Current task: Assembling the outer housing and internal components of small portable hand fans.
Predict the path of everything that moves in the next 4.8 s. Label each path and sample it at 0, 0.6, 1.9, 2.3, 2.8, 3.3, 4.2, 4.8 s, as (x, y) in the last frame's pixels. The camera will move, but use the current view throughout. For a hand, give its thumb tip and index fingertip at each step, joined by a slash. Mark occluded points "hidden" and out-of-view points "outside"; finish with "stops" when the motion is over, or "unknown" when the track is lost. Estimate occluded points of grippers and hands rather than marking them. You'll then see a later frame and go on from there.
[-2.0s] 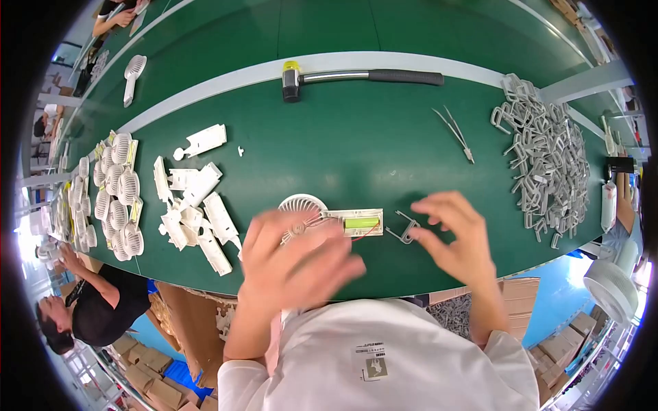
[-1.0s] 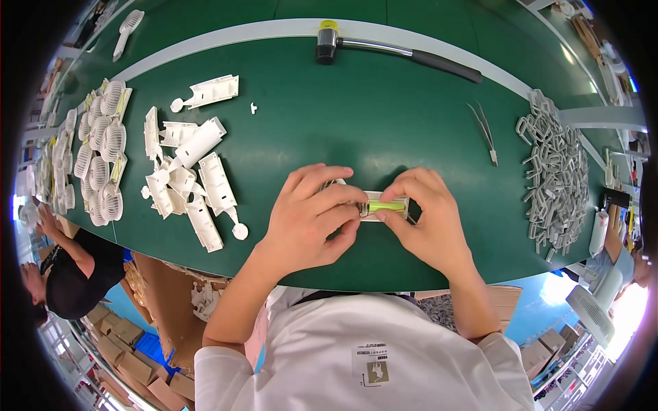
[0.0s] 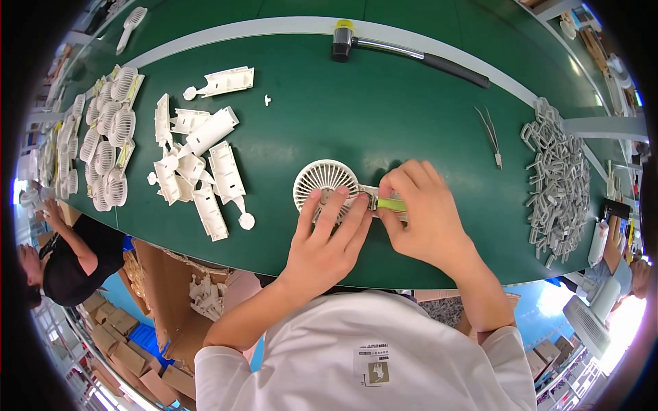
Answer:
gray U-shaped plastic bracket: hidden hidden (430, 223) (426, 221) (418, 220) (418, 220) (406, 248) (401, 253)
white handle cover with round tab: (227, 174) (227, 174) (227, 174) (227, 174) (227, 174) (352, 243) (410, 188) (404, 194)
left hand: (354, 230)/(361, 212) (346, 226)/(353, 214) (346, 223)/(358, 211) (344, 223)/(358, 214) (296, 204)/(280, 185) (342, 253)/(338, 234) (359, 207)/(359, 185) (345, 220)/(376, 198)
right hand: (391, 208)/(392, 196) (387, 223)/(373, 216) (429, 235)/(428, 205) (424, 238)/(419, 206) (452, 233)/(466, 202) (401, 281)/(406, 274) (383, 201)/(392, 195) (381, 204)/(393, 197)

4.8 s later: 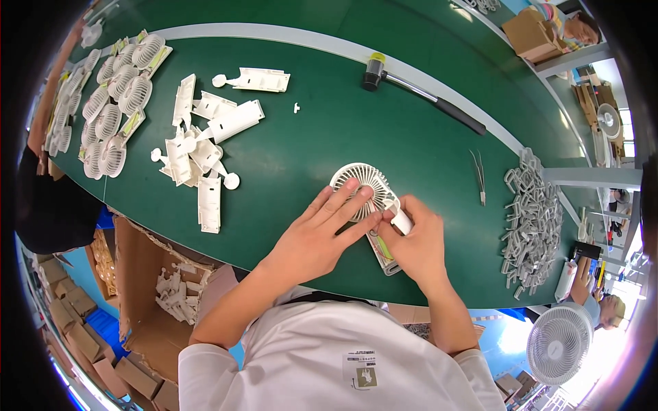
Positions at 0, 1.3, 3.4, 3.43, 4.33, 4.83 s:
white hand fan body with green battery: (373, 214) (364, 220) (372, 211) (371, 212) (371, 220) (379, 229)
gray U-shaped plastic bracket: (391, 268) (367, 278) hidden hidden (395, 263) hidden
white handle cover with round tab: (399, 216) (377, 192) (388, 233) (387, 234) (380, 237) (377, 244)
left hand: (343, 233)/(376, 215) (357, 241)/(373, 230) (363, 244)/(369, 220) (366, 241)/(374, 217) (354, 234)/(370, 220) (363, 244)/(391, 210)
right hand: (379, 222)/(390, 217) (379, 196)/(377, 175) (386, 248)/(396, 214) (384, 248)/(394, 216) (382, 255)/(387, 233) (374, 271)/(388, 237)

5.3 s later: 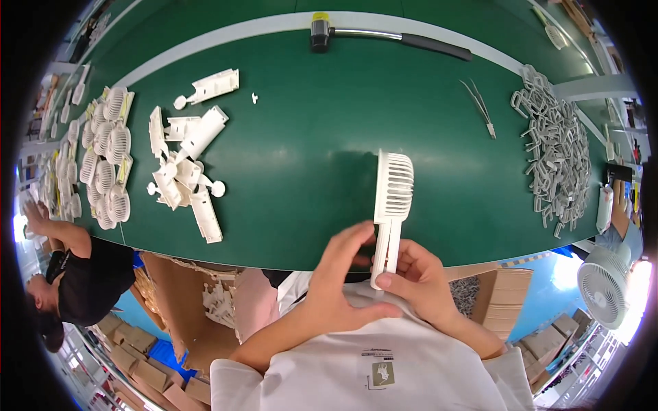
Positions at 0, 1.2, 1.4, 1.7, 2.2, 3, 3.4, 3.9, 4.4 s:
white hand fan body with green battery: (391, 214) (376, 171) (377, 170) (377, 168) (383, 170) (385, 174) (373, 178) (372, 179) (378, 180)
white handle cover with round tab: (381, 250) (398, 174) (394, 173) (398, 172) (392, 175) (453, 189) (433, 184) (409, 167) (406, 161)
left hand: (392, 294)/(364, 217) (381, 188)/(373, 141) (382, 190)/(379, 149) (383, 191)/(379, 147) (380, 185)/(380, 150) (381, 186)/(380, 153) (379, 205)/(369, 161) (367, 197)/(362, 170) (358, 208)/(384, 179)
right hand: (374, 280)/(373, 249) (403, 194)/(402, 159) (403, 191)/(397, 160) (409, 187)/(405, 161) (420, 188)/(415, 169) (428, 201)/(435, 179) (409, 194)/(415, 176) (389, 184)/(396, 171) (397, 179)/(400, 165)

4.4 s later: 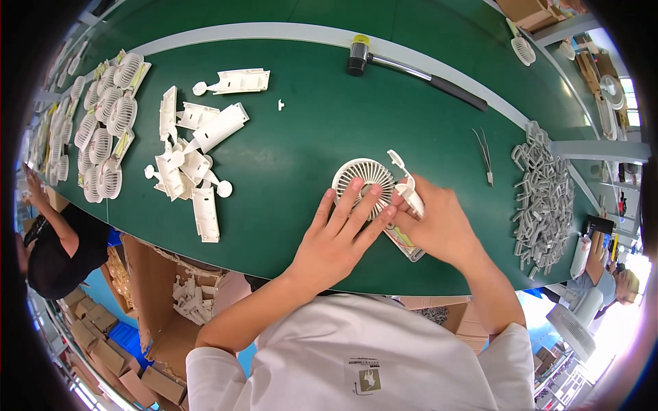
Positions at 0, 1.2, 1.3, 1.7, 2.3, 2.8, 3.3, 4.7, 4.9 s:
gray U-shaped plastic bracket: (415, 254) hidden hidden hidden hidden (423, 242) hidden hidden hidden
white handle cover with round tab: (410, 194) (403, 219) (399, 220) (403, 213) (405, 220) (399, 217) (395, 215) (401, 216) (402, 215)
left hand: (357, 231)/(388, 208) (362, 231)/(387, 209) (362, 231)/(387, 209) (350, 243)/(362, 226) (383, 223)/(396, 203) (375, 223)/(389, 208) (375, 226)/(394, 198) (384, 226)/(398, 201) (381, 225)/(393, 204)
right hand: (399, 209)/(404, 197) (392, 234)/(380, 198) (390, 237)/(379, 199) (394, 235)/(393, 192) (398, 231)/(404, 205) (395, 236)/(406, 207) (402, 237)/(406, 201) (398, 231)/(403, 201) (401, 227)/(403, 205)

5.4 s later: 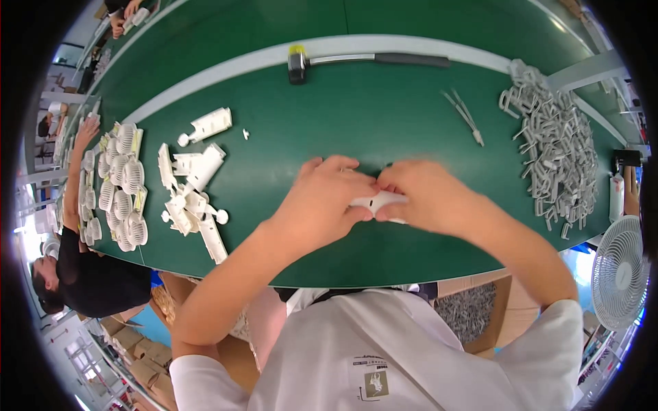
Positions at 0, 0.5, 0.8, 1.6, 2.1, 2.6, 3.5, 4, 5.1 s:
white hand fan body with green battery: (359, 200) (359, 196) (364, 189) (368, 191) (363, 195) (362, 201) (343, 204) stops
gray U-shaped plastic bracket: hidden hidden hidden hidden hidden (417, 211) (406, 221) (406, 221) (405, 236)
white handle cover with round tab: (380, 203) (381, 197) (384, 187) (401, 194) (364, 198) (444, 205) (463, 148) (467, 141) (467, 141)
white handle cover with round tab: (206, 167) (206, 167) (206, 167) (206, 167) (206, 167) (206, 167) (186, 163) (350, 247) (383, 211)
left hand: (363, 215)/(371, 199) (374, 213)/(370, 182) (377, 206)/(372, 178) (385, 212)/(376, 181) (371, 198)/(363, 168) (367, 209)/(358, 183) (197, 169)/(174, 152) (360, 235)/(367, 233) (347, 215)/(335, 193)
right hand: (389, 221)/(386, 191) (398, 218)/(392, 188) (412, 208)/(399, 179) (419, 210)/(412, 187) (418, 185)/(404, 170) (416, 227)/(425, 197) (457, 193)/(482, 161) (377, 299)/(386, 238) (378, 210)/(376, 199)

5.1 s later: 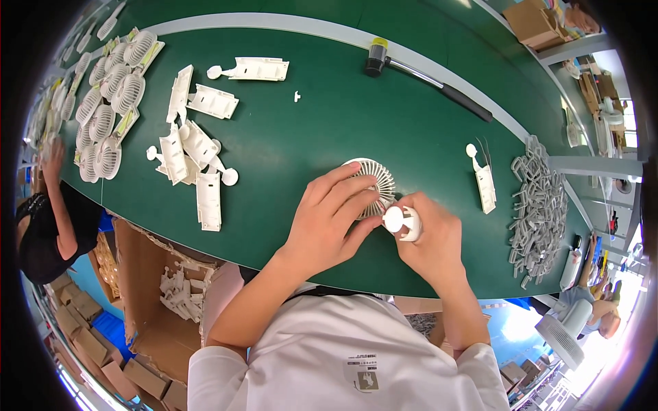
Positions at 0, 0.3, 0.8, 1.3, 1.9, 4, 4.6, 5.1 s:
white hand fan body with green battery: (383, 207) (382, 207) (384, 208) (383, 206) (382, 207) (377, 204) (359, 235) (372, 220)
white handle cover with round tab: (407, 223) (422, 208) (418, 199) (442, 230) (405, 223) (394, 219) (392, 251) (398, 232)
left hand: (371, 217)/(372, 193) (373, 219)/(374, 197) (360, 231)/(389, 206) (356, 230)/(395, 208) (371, 231)/(389, 207) (363, 221)/(382, 195) (371, 297)/(358, 203) (349, 244)/(329, 151)
right hand: (397, 220)/(400, 210) (397, 215)/(403, 209) (404, 214)/(409, 201) (427, 251)/(445, 189) (400, 226)/(393, 190) (384, 235)/(395, 209) (387, 284)/(409, 248) (399, 252)/(404, 221)

